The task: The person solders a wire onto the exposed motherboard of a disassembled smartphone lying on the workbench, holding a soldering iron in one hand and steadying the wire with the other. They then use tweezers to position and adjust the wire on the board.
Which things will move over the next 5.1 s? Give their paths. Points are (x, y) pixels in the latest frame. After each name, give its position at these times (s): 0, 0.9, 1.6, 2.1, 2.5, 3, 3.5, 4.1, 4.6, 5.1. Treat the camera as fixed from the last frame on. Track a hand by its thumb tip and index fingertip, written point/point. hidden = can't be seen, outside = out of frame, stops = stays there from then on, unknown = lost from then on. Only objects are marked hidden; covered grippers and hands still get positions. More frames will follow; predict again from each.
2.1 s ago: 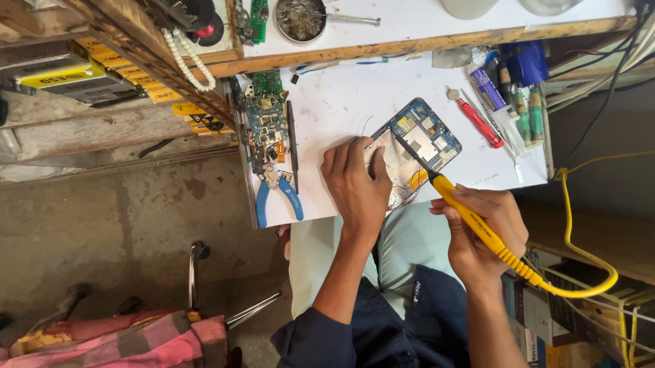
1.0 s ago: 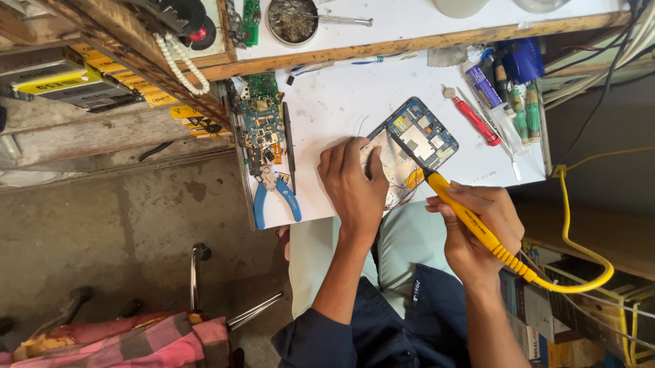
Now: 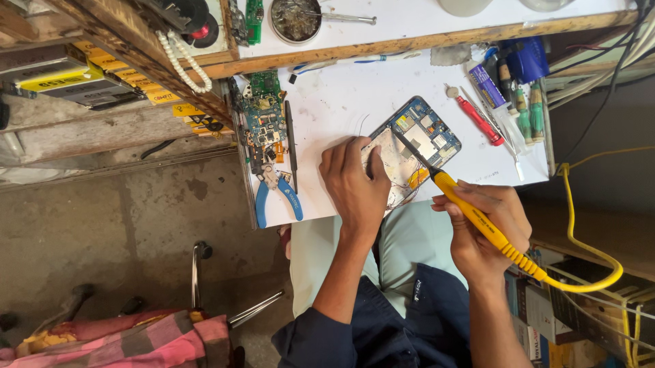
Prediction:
yellow soldering iron: (472, 213) (472, 214) (473, 219) (477, 216) (472, 214) (473, 215) (472, 214) (506, 203) (512, 208) (487, 226)
thin silver wire: (362, 125) (362, 125) (360, 125) (359, 125) (360, 125) (360, 125) (359, 125) (341, 126) (348, 149) (368, 157)
left hand: (376, 152)/(368, 141) (376, 151)/(367, 141) (374, 151)/(366, 141) (375, 152)/(366, 141) (375, 152)/(366, 141) (374, 152)/(367, 141) (373, 152)/(365, 141) (348, 147)/(353, 138) (353, 162)/(352, 157) (360, 167)/(359, 157)
right hand: (448, 199)/(457, 192) (448, 200)/(459, 194) (451, 204)/(460, 198) (456, 200)/(464, 195) (448, 198)/(459, 192) (449, 200)/(459, 193) (449, 200)/(457, 193) (490, 195)/(493, 188) (500, 200)/(501, 194) (468, 216)/(473, 208)

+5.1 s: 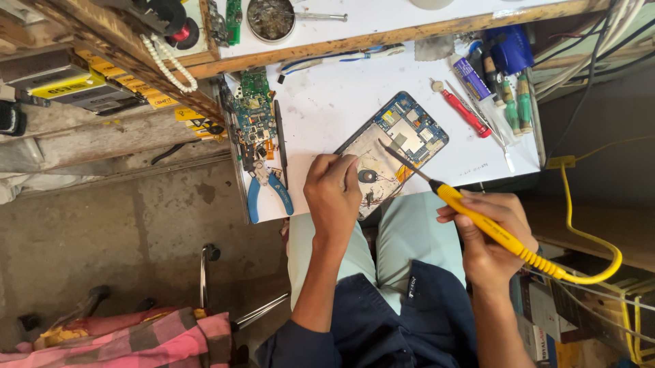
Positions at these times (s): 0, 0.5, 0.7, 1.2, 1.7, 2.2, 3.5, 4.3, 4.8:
yellow soldering iron: (478, 219) (464, 227) (463, 228) (467, 228) (464, 228) (465, 229) (457, 231) stops
right hand: (459, 209)/(465, 201) (440, 215)/(444, 208) (440, 216)/(443, 209) (443, 215)/(446, 208) (442, 215)/(445, 209) (443, 214)/(446, 210) (440, 219)/(440, 215) stops

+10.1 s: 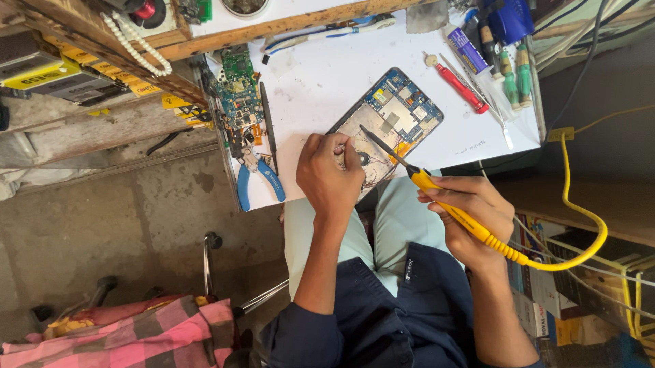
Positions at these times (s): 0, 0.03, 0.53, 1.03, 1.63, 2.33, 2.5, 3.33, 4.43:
yellow soldering iron: (452, 209) (453, 209) (468, 209) (469, 210) (473, 208) (470, 203) stops
right hand: (430, 196)/(434, 192) (431, 196)/(434, 192) (445, 194)/(451, 192) (446, 196)/(451, 193) (450, 193)/(456, 190) (444, 188)/(450, 183) (443, 187)/(448, 183) (444, 190)/(449, 184) (442, 193)/(446, 186)

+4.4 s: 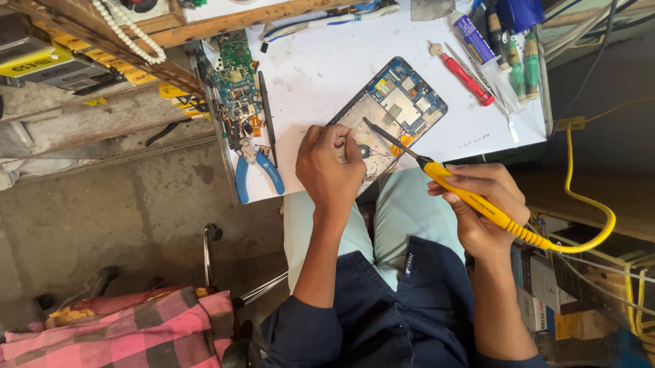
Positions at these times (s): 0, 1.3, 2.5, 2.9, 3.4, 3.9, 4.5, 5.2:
yellow soldering iron: (470, 196) (507, 178) (476, 166) (476, 167) (475, 166) (471, 171) (470, 172) (467, 177)
thin silver wire: (356, 125) (356, 101) stops
left hand: (350, 136)/(347, 135) (352, 108)/(348, 110) stops
right hand: (444, 187)/(448, 180) (489, 172)/(492, 164) (451, 160)/(457, 151) (452, 161)/(457, 151) (451, 160)/(456, 151) (447, 162)/(452, 154) (445, 162)/(451, 154) (441, 164)/(447, 159)

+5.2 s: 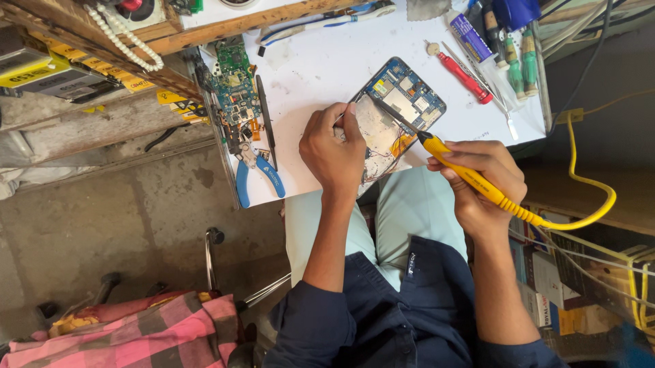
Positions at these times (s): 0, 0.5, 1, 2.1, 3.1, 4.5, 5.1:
yellow soldering iron: (468, 175) (462, 179) (464, 178) (459, 177) (447, 190) (450, 186) (454, 187)
right hand: (441, 163)/(447, 158) (438, 165)/(443, 161) (440, 164)/(446, 159) (434, 164)/(441, 159) (430, 175)/(430, 167) (430, 171)/(432, 163) (433, 171)/(438, 166)

